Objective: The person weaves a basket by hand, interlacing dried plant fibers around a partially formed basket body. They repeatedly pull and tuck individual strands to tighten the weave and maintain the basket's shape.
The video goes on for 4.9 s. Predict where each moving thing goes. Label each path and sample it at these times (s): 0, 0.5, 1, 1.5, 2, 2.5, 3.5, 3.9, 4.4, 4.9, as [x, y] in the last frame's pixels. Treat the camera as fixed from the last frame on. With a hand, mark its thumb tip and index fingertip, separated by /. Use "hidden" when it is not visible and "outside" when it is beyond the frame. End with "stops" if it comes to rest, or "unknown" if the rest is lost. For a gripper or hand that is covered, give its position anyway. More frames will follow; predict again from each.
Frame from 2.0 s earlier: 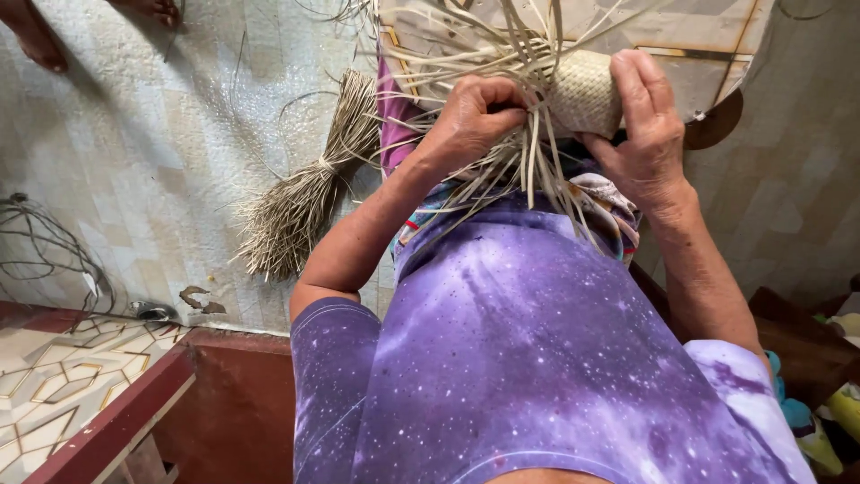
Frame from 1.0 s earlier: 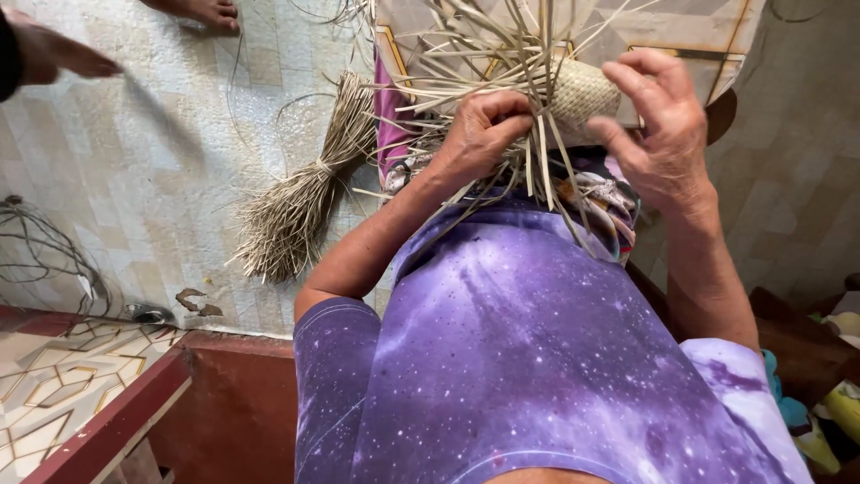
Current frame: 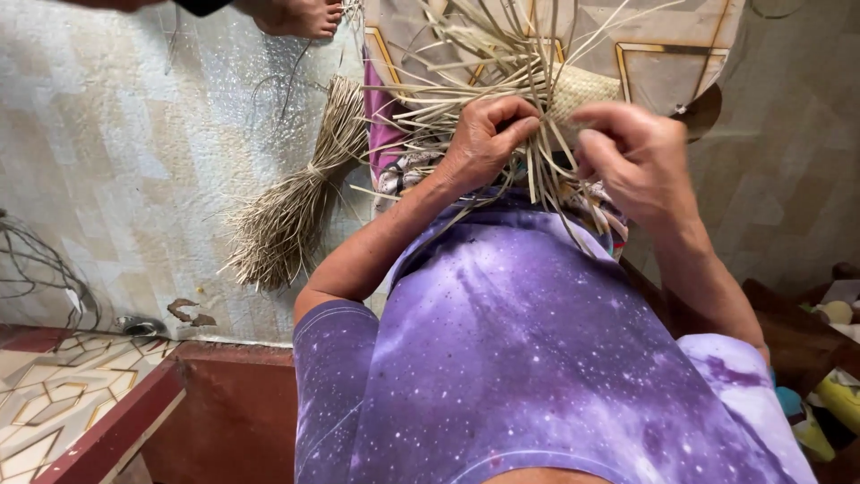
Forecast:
partially woven straw basket: [567, 91] [572, 90] [559, 85] [551, 81] [559, 88] [559, 91] [543, 97] stops
left hand: [541, 119]/[545, 123] [548, 121]/[551, 123] [544, 118]/[531, 126] [528, 121]/[543, 113] [533, 112]/[518, 129] [533, 112]/[524, 125] [524, 111]/[539, 98] [527, 108]/[511, 126] [530, 110]/[528, 121] [532, 113]/[527, 101]
right hand: [581, 136]/[568, 118] [562, 139]/[546, 135] [563, 114]/[539, 104] [535, 106]/[532, 92] [555, 136]/[555, 137] [555, 143]/[554, 148] [549, 86]/[532, 80] [530, 92]/[531, 89] [540, 126]/[541, 129] [634, 66]/[572, 97]

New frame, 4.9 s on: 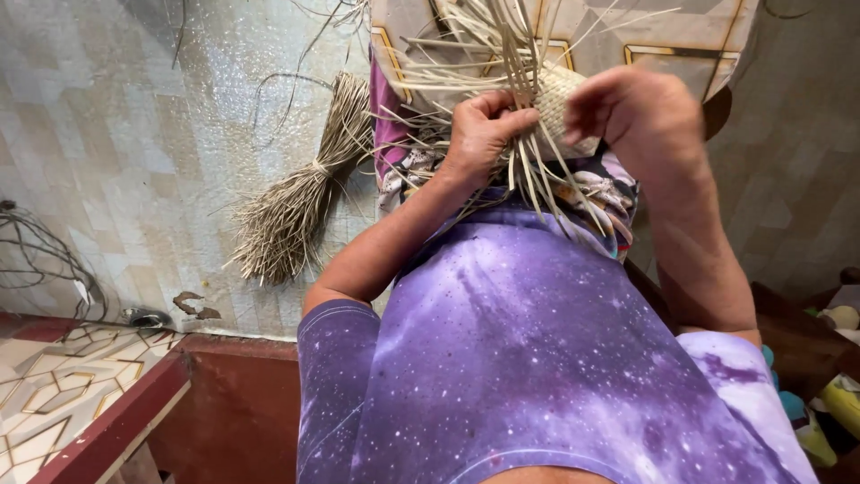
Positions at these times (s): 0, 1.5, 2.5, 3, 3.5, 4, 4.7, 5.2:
partially woven straw basket: [554, 95] [555, 101] [566, 88] [565, 72] [566, 74] [560, 73] [565, 72] [574, 73]
left hand: [539, 117]/[533, 104] [520, 110]/[517, 119] [532, 124]/[521, 141] [550, 88]/[566, 93] [554, 96]/[558, 88] [539, 95]/[549, 85] [556, 90]/[560, 85] [562, 89]/[568, 83]
right hand: [642, 73]/[579, 103] [570, 149]/[590, 69] [565, 95]/[573, 78] [548, 86]/[558, 92] [567, 86]/[567, 84] [558, 95]/[557, 82] [563, 85]/[567, 80] [578, 77]/[575, 78]

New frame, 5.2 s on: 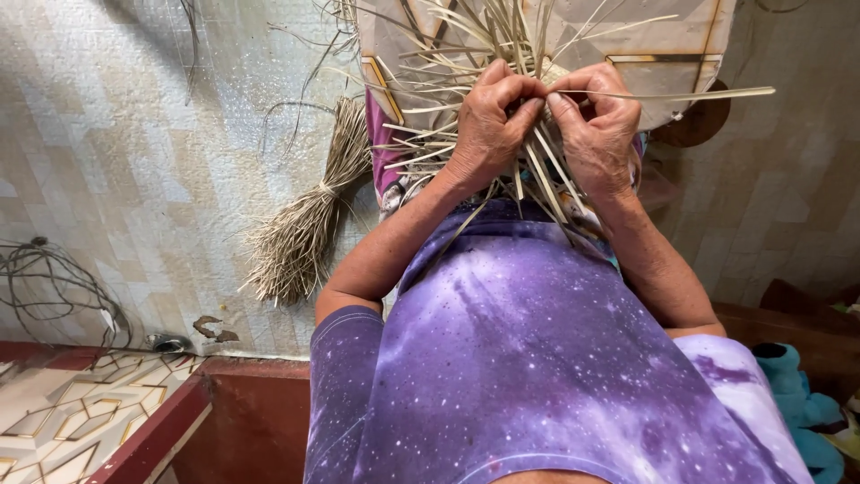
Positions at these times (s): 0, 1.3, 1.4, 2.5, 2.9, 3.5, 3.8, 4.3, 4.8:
partially woven straw basket: [548, 86] [540, 106] [538, 108] [527, 103] [541, 102] [544, 109] [545, 105] [536, 103] [538, 114]
left hand: [540, 102]/[545, 95] [503, 135]/[502, 135] [499, 141]/[500, 142] [499, 142]/[505, 144] [505, 139]/[511, 143] [515, 138]/[517, 139] [516, 142]/[516, 141] [515, 143]/[518, 137] [514, 141]/[505, 147]
right hand: [552, 89]/[549, 91] [547, 150]/[569, 80] [545, 151]/[568, 84] [501, 125]/[501, 117] [510, 152]/[507, 152] [527, 155]/[523, 166] [538, 152]/[516, 144] [523, 140]/[516, 120] [548, 159]/[530, 155]

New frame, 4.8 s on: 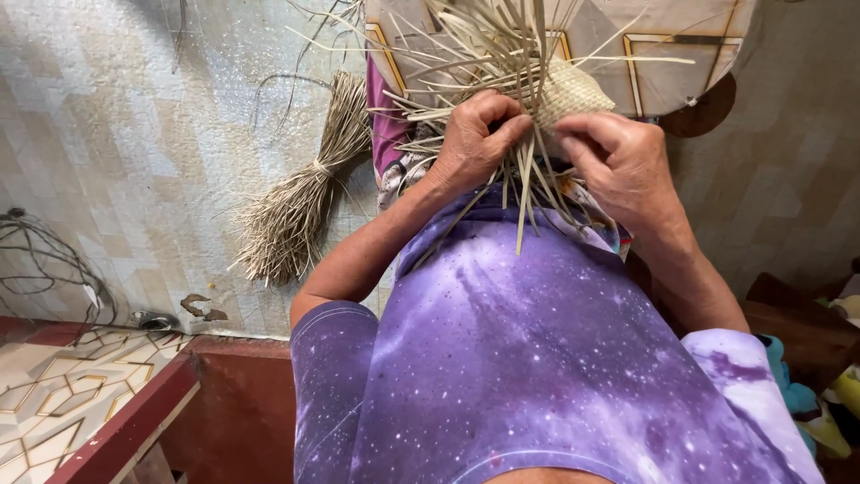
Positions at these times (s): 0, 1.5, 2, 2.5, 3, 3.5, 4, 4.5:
partially woven straw basket: [558, 91] [545, 79] [542, 78] [534, 84] [554, 104] [543, 79] [626, 6] [581, 36]
left hand: [528, 120]/[519, 127] [514, 116]/[525, 114] [521, 114]/[532, 108] [520, 114]/[520, 120] [529, 112]/[522, 116] [517, 90]/[507, 101] [581, 20]/[542, 49] [551, 84]/[541, 92]
right hand: [566, 139]/[547, 135] [531, 104]/[522, 93] [541, 96]/[532, 91] [528, 101]/[540, 101] [561, 156]/[586, 60] [543, 141]/[574, 60] [610, 49]/outside [562, 91]/[568, 80]

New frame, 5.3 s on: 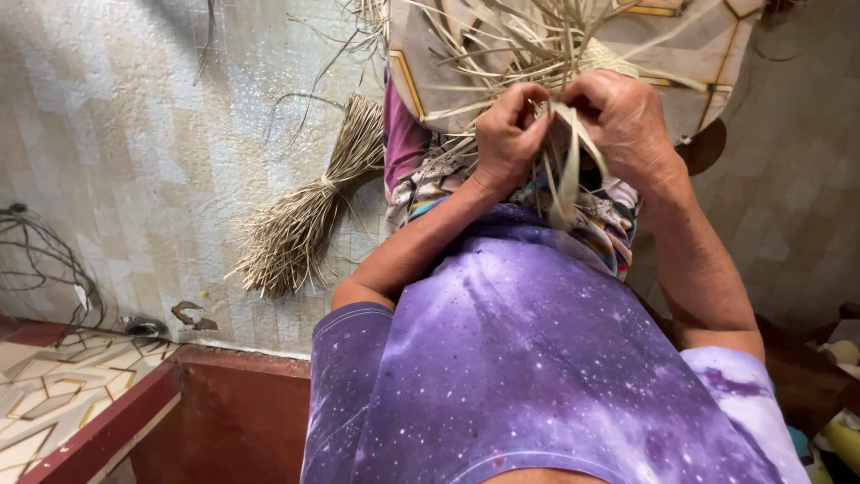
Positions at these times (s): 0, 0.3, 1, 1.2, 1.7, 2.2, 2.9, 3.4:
partially woven straw basket: [586, 67] [590, 72] [590, 81] [586, 79] [584, 79] [583, 80] [590, 89] [589, 88]
left hand: [553, 109]/[548, 100] [557, 100]/[545, 111] [546, 111]/[534, 118] [544, 120]/[537, 124] [542, 127]/[536, 126] [541, 126]/[540, 124] [545, 136]/[542, 131] [548, 136]/[544, 140]
right hand: [566, 111]/[566, 104] [538, 135]/[544, 122] [584, 121]/[592, 110] [586, 120]/[594, 112] [589, 118]/[595, 112] [587, 121]/[594, 115] [571, 151]/[561, 143] [557, 147]/[556, 149]

